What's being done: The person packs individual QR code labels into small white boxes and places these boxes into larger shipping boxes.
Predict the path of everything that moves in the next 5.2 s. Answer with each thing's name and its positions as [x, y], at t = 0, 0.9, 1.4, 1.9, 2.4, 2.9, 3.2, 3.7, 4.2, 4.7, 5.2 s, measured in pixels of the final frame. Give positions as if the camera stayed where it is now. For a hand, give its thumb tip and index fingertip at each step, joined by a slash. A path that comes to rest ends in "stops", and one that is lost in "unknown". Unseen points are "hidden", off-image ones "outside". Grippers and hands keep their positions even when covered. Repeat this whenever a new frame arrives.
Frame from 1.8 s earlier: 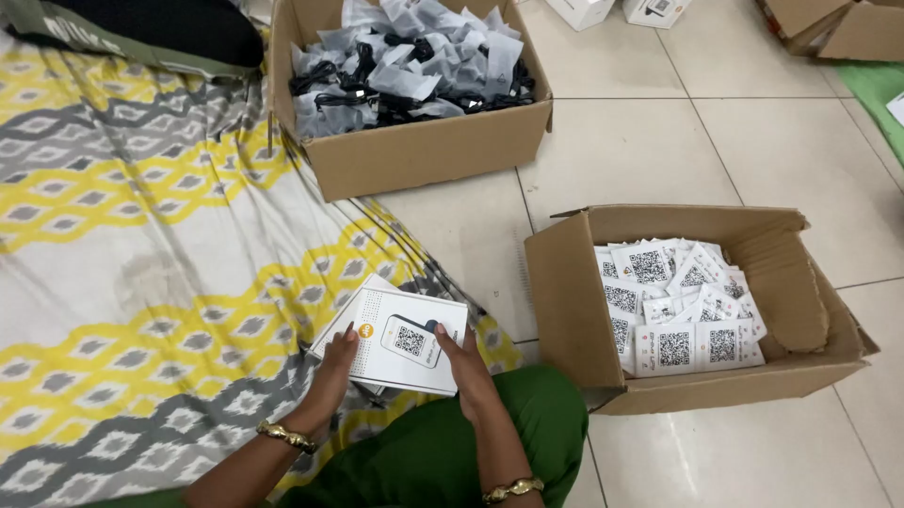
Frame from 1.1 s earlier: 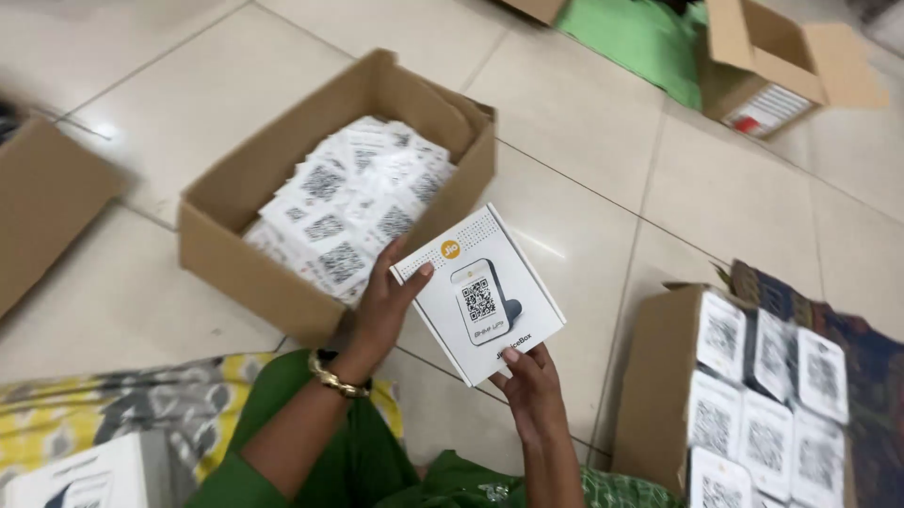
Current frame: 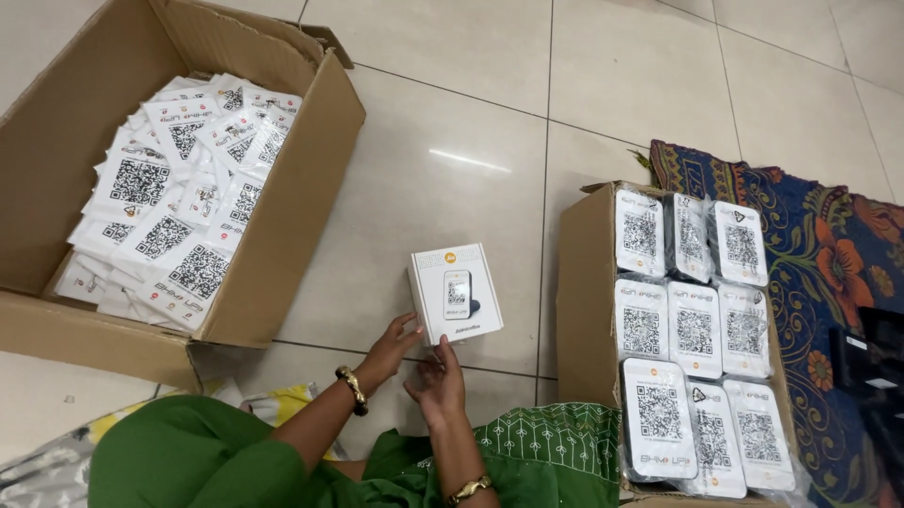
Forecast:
small white product box: [455, 295] [445, 300] [433, 314] [440, 303] [431, 301] [443, 309] [445, 312] [438, 297] [430, 280] stops
plastic-wrapped QR code device: [658, 416] [658, 416] [658, 416] [658, 416] [658, 416] [658, 416] [658, 416] [658, 416] [658, 416] [651, 405] [467, 301]
left hand: [422, 327]/[409, 313] [413, 291]/[401, 277] [372, 358]/[366, 357] [431, 386]/[434, 369] [418, 366]/[428, 340] [420, 372]/[419, 356] [422, 370]/[424, 350] [417, 375]/[427, 334] [646, 344]/[637, 332] [634, 349]/[633, 354] [464, 261]/[478, 251]
right hand: [445, 341]/[431, 347] [465, 325]/[459, 335] [468, 367]/[462, 374] [464, 360]/[466, 353] [508, 253]/[497, 250] [489, 214]/[502, 193] [473, 239]/[473, 228] [441, 324]/[432, 286] [694, 473]/[693, 457] [662, 463]/[655, 452] [477, 348]/[477, 343]

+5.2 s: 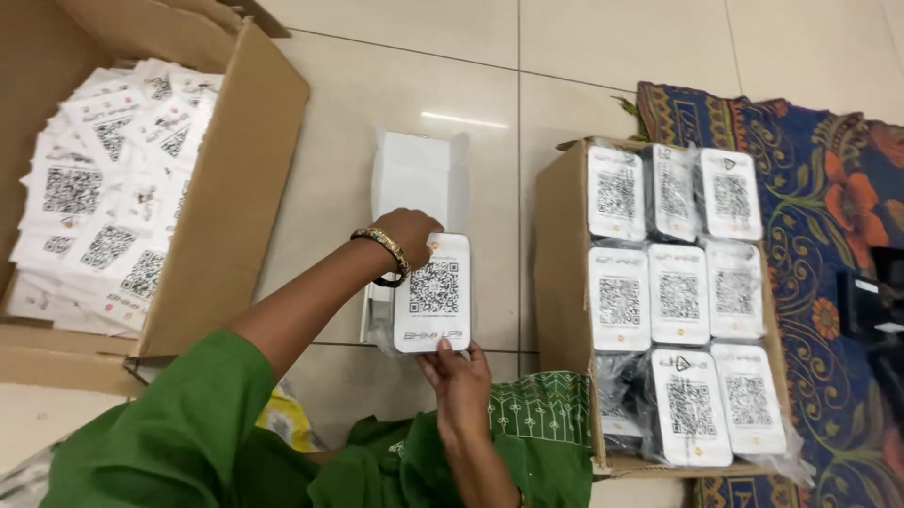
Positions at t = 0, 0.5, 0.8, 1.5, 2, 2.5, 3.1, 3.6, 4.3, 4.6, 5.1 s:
small white product box: [403, 275] [403, 275] [403, 275] [403, 275] [403, 275] [403, 275] [403, 275] [403, 275] [404, 270] [391, 278] [399, 308]
plastic-wrapped QR code device: [432, 291] [407, 305] [409, 296] [411, 289] [412, 272] [412, 272] hidden hidden hidden hidden hidden
QR code label: hidden hidden hidden hidden [162, 167] [152, 185] [390, 283] [397, 297] stops
left hand: [426, 248]/[441, 234] [397, 269]/[415, 252] [396, 273]/[407, 250] [404, 331]/[401, 269] [182, 209]/[158, 198] [139, 225]/[137, 212] [381, 328]/[359, 270] [383, 334]/[364, 281] [385, 159]/[376, 178] [351, 192]/[380, 212] [377, 251]/[384, 254]
right hand: [446, 340]/[449, 332] [416, 348]/[427, 344] [416, 327]/[443, 322] [406, 333]/[449, 290] [165, 182]/[177, 188] [169, 197]/[179, 197] [422, 289]/[434, 272] [422, 305]/[439, 282] [486, 183]/[461, 206] [456, 257]/[473, 228] [424, 330]/[448, 269]

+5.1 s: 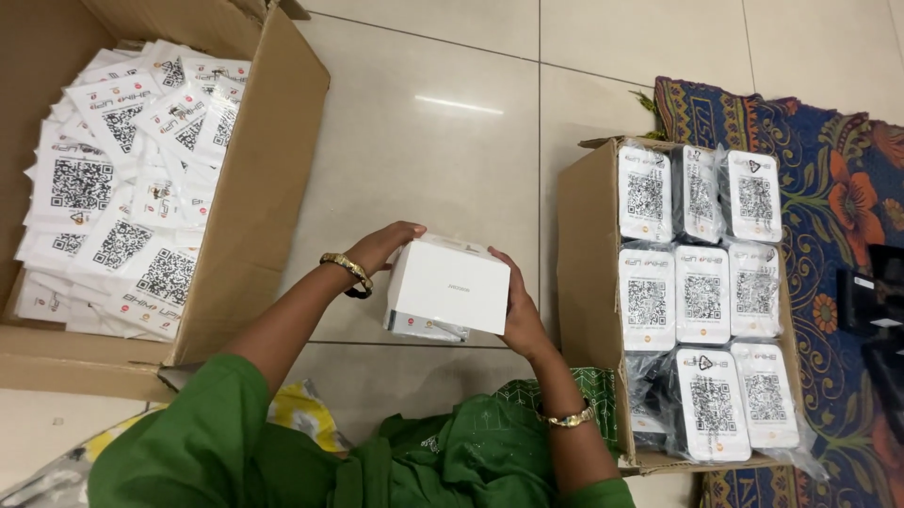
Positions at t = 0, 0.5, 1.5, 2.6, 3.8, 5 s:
small white product box: [445, 286] [448, 285] [447, 286] [439, 291] [433, 286] [450, 2]
left hand: [420, 227]/[420, 231] [420, 238]/[409, 225] [418, 233]/[413, 230] [355, 301]/[404, 253] [397, 339]/[409, 272] [399, 91]/[419, 54]
right hand: [466, 310]/[492, 249] [481, 315]/[490, 248] [476, 290]/[480, 236] [481, 304]/[469, 251] [446, 349]/[462, 277] [492, 130]/[467, 94]

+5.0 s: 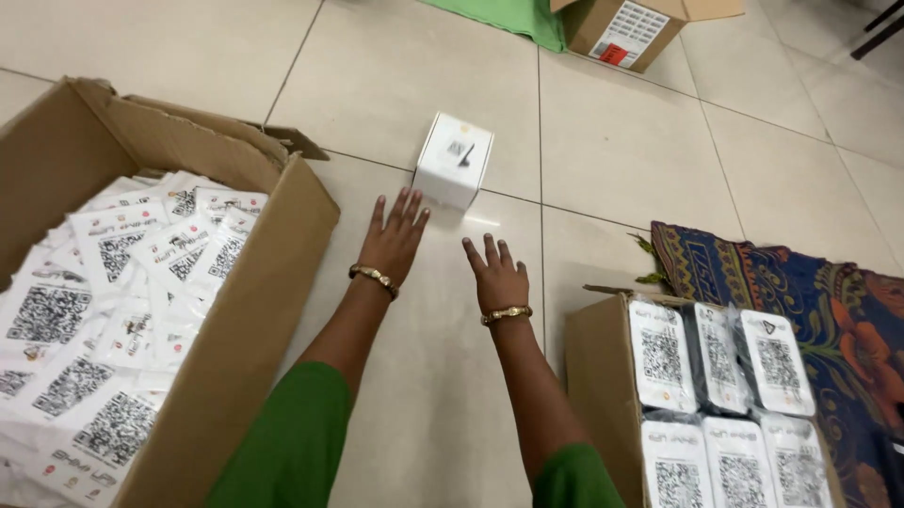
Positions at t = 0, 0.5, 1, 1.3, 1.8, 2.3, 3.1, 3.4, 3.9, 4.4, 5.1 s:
small white product box: hidden hidden outside outside outside [369, 500] [433, 456] [431, 449] [424, 459] [422, 474] [421, 445]
left hand: [400, 234]/[422, 202] [339, 467]/[340, 412] outside outside outside outside/[298, 446] [402, 480]/[392, 488] [394, 476]/[400, 492] outside outside/[410, 473] outside/[418, 489]
right hand: [493, 271]/[468, 238] [352, 422]/[348, 399] outside outside outside [473, 503]/[522, 440] outside/[452, 503] [449, 504]/outside outside [478, 495]/[474, 481] [423, 459]/[417, 432]

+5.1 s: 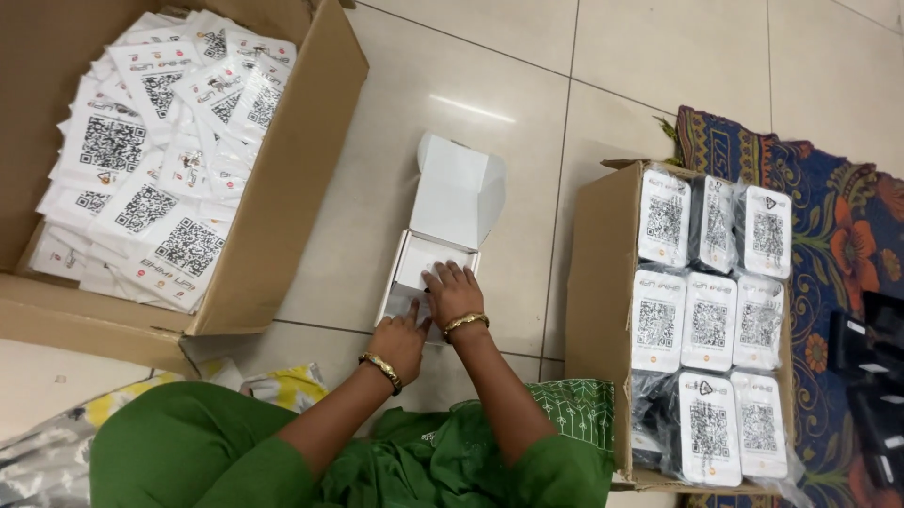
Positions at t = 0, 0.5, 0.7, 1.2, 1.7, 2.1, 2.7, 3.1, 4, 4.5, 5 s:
plastic-wrapped QR code device: [709, 429] [709, 429] [709, 429] [686, 414] [761, 426] [550, 309] [452, 295] [435, 302] [430, 296] stops
left hand: [415, 356]/[424, 319] [499, 362]/[492, 350] [667, 401]/[655, 385] [711, 383]/[669, 354] [743, 372]/[730, 358] [556, 251]/[531, 246] [441, 255]/[420, 248] [395, 313]/[408, 320] [404, 354]/[424, 253] [411, 346]/[428, 243] [439, 264]/[439, 235]
right hand: [430, 293]/[425, 272] [531, 344]/[531, 329] [717, 453]/[717, 438] [653, 459]/[727, 445] [713, 457]/[827, 470] [497, 350]/[593, 324] [459, 353]/[498, 274] [469, 289]/[404, 271] [448, 351]/[453, 259] [452, 269]/[464, 252] [486, 271]/[472, 257]

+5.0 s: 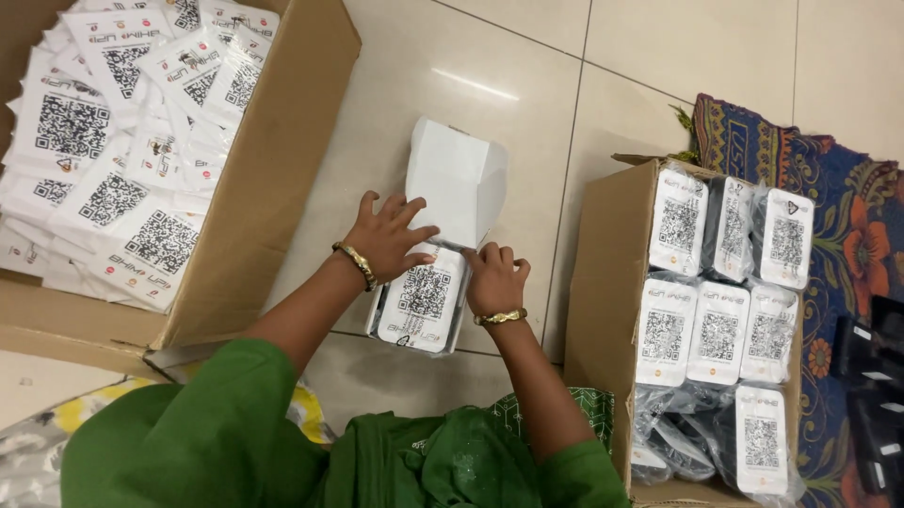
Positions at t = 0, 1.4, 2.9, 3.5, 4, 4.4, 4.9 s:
small white product box: [427, 275] [427, 275] [427, 275] [427, 275] [436, 277] [434, 284] [446, 295]
QR code label: hidden hidden [435, 271] [429, 292] [433, 299] [426, 305] [426, 305]
left hand: [431, 261]/[433, 229] [285, 194]/[275, 198] [399, 306]/[395, 249] [400, 333]/[417, 269] [401, 340]/[419, 273] [371, 275]/[357, 235] [395, 301]/[411, 209]
right hand: [481, 268]/[467, 252] [335, 212]/[351, 167] [441, 302]/[474, 253] [437, 324]/[463, 278] [528, 195]/[491, 214] [496, 271]/[514, 228] [480, 310]/[498, 248]

